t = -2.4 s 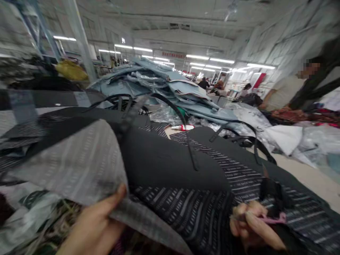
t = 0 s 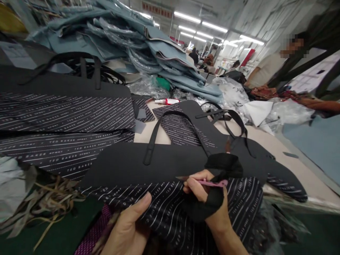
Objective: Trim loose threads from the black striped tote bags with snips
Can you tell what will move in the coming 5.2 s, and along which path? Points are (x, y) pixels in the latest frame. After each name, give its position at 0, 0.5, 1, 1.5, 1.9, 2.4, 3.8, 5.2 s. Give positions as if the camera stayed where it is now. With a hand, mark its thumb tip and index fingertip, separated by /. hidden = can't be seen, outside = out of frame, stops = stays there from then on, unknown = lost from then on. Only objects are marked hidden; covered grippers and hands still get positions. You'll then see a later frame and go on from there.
pink thread snips: (205, 182) (212, 185) (200, 183) (197, 184) (194, 183) (203, 183) (228, 121) (163, 123)
black cloth rag: (217, 181) (224, 184) (212, 181) (209, 180) (206, 180) (212, 181) (241, 124) (176, 129)
black striped tote bag: (170, 184) (168, 178) (164, 176) (163, 176) (164, 177) (163, 176) (59, 103) (59, 103)
black striped tote bag: (205, 140) (205, 140) (205, 140) (205, 140) (205, 140) (205, 140) (208, 144) (138, 173)
left hand: (152, 189)/(153, 177) (147, 184)/(147, 174) (157, 180)/(156, 171) (156, 181)/(148, 168) (158, 184)/(148, 169) (158, 182)/(154, 167) unknown
right hand: (187, 179)/(189, 182) (193, 181)/(192, 186) (183, 180)/(184, 183) (179, 183)/(181, 187) (178, 181)/(179, 187) (186, 177)/(186, 184) (224, 117)/(227, 118) (156, 125)/(158, 127)

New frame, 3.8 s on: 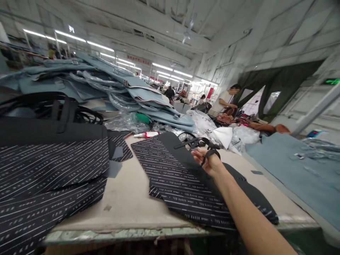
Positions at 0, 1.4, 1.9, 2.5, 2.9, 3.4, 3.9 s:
pink thread snips: (200, 153) (135, 174) (180, 206) (182, 228) (172, 237) (168, 238) (162, 243)
black cloth rag: (210, 154) (148, 178) (193, 202) (197, 226) (184, 228) (178, 231) (175, 232)
black striped tote bag: (189, 177) (102, 249) (122, 240) (111, 230) (122, 236) (115, 240) (111, 242)
right hand: (196, 149)/(199, 150) (126, 179)/(130, 179) (163, 204)/(167, 209) (165, 229)/(166, 234) (152, 241)/(153, 247) (149, 241)/(150, 250) (144, 246)/(146, 252)

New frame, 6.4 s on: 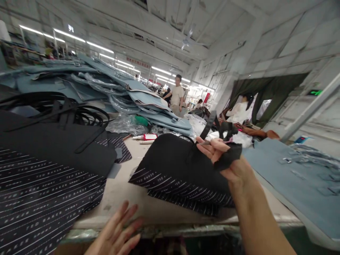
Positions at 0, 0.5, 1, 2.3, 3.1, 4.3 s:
pink thread snips: (215, 144) (183, 165) (183, 200) (184, 229) (171, 237) (173, 236)
black cloth rag: (227, 152) (209, 177) (197, 201) (197, 231) (180, 230) (182, 231)
black striped tote bag: (181, 170) (124, 229) hidden (133, 240) (127, 241) (127, 240)
right hand: (211, 143)/(217, 146) (181, 164)/(184, 164) (166, 200)/(167, 204) (161, 230)/(162, 234) (152, 240)/(154, 247) (157, 235)/(158, 245)

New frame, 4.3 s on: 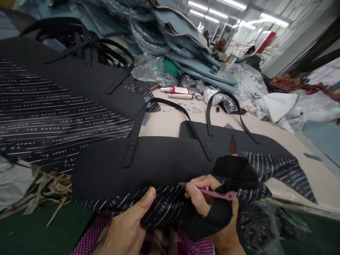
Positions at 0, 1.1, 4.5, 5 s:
pink thread snips: (210, 192) (207, 193) (241, 169) (219, 161)
black cloth rag: (223, 191) (222, 191) (267, 172) (230, 158)
black striped tote bag: (159, 177) (158, 179) (53, 76) (53, 76)
black striped tote bag: (250, 152) (250, 152) (169, 187) (174, 191)
left hand: (157, 190)/(147, 169) (154, 190)/(156, 175) (112, 186)/(112, 173) (117, 202)/(111, 181)
right hand: (191, 185)/(192, 193) (188, 190)/(187, 193) (221, 167)/(217, 166) (201, 157)/(199, 160)

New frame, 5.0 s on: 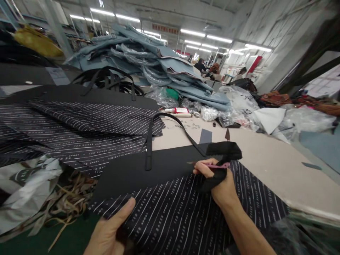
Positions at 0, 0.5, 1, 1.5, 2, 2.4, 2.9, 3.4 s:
pink thread snips: (211, 166) (207, 175) (211, 186) (207, 190) (203, 193) (200, 197) (208, 192) (205, 194)
black cloth rag: (219, 163) (217, 175) (224, 187) (219, 189) (215, 191) (212, 194) (218, 192) (215, 192)
black striped tote bag: (178, 195) (161, 196) (168, 187) (167, 189) stops
left hand: (135, 200)/(127, 187) (134, 201)/(133, 193) (166, 187)/(168, 186) (163, 188)/(162, 182) stops
right hand: (197, 163)/(197, 166) (191, 173)/(192, 179) (193, 182)/(194, 189) (189, 187)/(191, 194) (187, 192)/(187, 197) (185, 192)/(184, 199) (193, 187)/(193, 196) (189, 190)/(189, 195)

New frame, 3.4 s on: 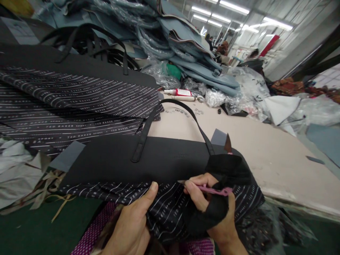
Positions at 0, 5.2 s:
black striped tote bag: (162, 181) (145, 95)
small plastic bag of metal fittings: (233, 105) (267, 97)
right hand: (188, 184)/(188, 189) (265, 87)/(261, 90)

